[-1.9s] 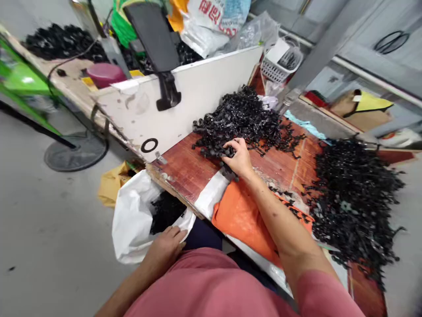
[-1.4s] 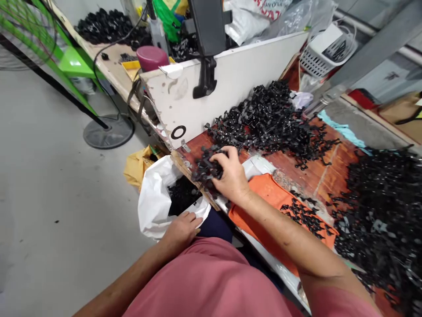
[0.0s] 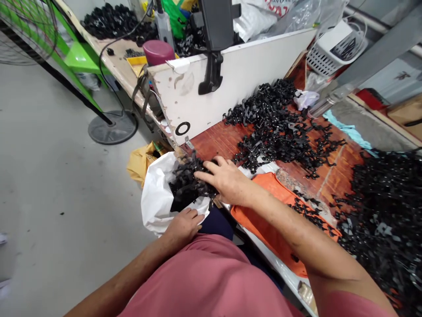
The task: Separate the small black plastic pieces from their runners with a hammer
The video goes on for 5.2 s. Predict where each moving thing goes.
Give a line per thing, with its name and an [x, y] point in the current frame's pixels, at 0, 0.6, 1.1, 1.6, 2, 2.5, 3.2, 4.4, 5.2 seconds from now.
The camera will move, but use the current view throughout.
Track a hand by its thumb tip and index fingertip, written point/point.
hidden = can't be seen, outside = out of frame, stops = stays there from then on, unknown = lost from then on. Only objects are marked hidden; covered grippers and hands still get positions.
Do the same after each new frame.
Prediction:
pile of black plastic runners: [270, 130] [278, 125] [279, 126] [285, 122] [276, 122] [251, 127] [268, 113] stops
right hand: [215, 189]/[196, 175] [247, 170]/[244, 137] [215, 178]/[211, 159] [193, 206]/[196, 193] [314, 155]/[328, 150] [241, 149]/[246, 139] unknown

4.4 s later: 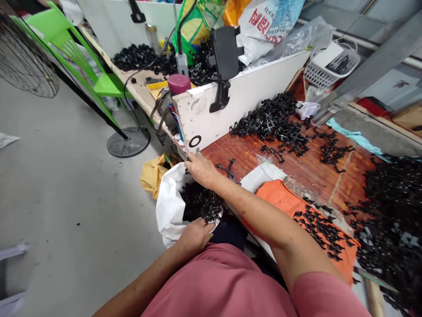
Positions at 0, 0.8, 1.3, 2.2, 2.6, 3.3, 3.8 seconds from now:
pile of black plastic runners: [274, 123] [274, 123] [274, 123] [271, 125] [264, 128] [263, 133] [261, 135]
left hand: [209, 233]/[213, 228] [206, 233]/[211, 225] [206, 232]/[211, 229] [192, 191]/[186, 191] [184, 185]/[183, 184] [200, 227]/[202, 218] [190, 235]/[195, 227]
right hand: [190, 166]/[188, 167] [225, 176]/[229, 161] [209, 214]/[204, 208] [250, 138]/[256, 123] [245, 146]/[249, 129] [245, 158]/[250, 125] [242, 156]/[237, 135]

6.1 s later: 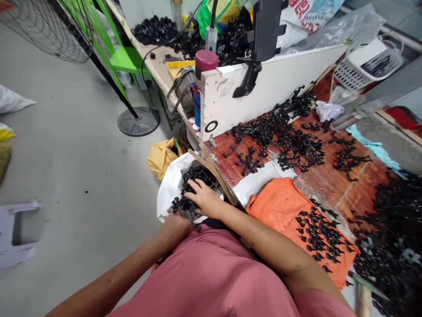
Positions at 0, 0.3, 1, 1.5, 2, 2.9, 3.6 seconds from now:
pile of black plastic runners: [277, 137] [277, 137] [279, 137] [283, 136] [284, 133] [259, 147] [266, 151]
left hand: [195, 221]/[198, 216] [191, 225]/[198, 215] [189, 222]/[197, 214] [186, 220]/[198, 213] [189, 219]/[198, 213] [188, 220]/[199, 214] [192, 220]/[197, 216]
right hand: [195, 207]/[186, 195] [200, 200]/[194, 188] [226, 155]/[233, 147] [205, 190]/[211, 177] [245, 163]/[247, 138] [232, 169]/[224, 162] [204, 213]/[191, 201]

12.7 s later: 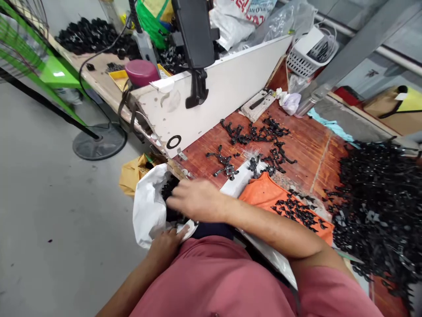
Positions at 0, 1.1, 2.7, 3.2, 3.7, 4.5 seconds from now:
pile of black plastic runners: [256, 145] [258, 139] [270, 142] [243, 139] [267, 161] [269, 162]
right hand: [178, 204]/[177, 204] [231, 132]/[245, 119] [260, 134]/[266, 122] [242, 143]/[236, 136] [186, 191]/[177, 185] [266, 160]/[271, 150]

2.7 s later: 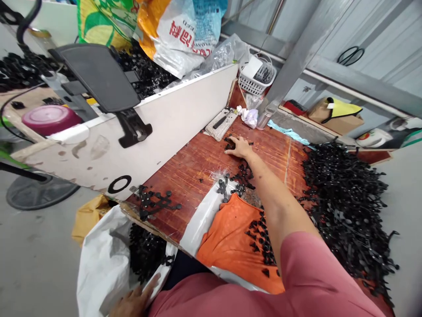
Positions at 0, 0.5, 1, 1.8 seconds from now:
pile of black plastic runners: [237, 158] [200, 166] [228, 186] [237, 180]
left hand: [141, 306]/[156, 277] [138, 302]/[158, 277] [133, 309]/[156, 280] [136, 305]/[157, 279]
right hand: [227, 152]/[231, 138] [203, 169]/[195, 162] [140, 242]/[128, 236] [235, 179]/[238, 167]

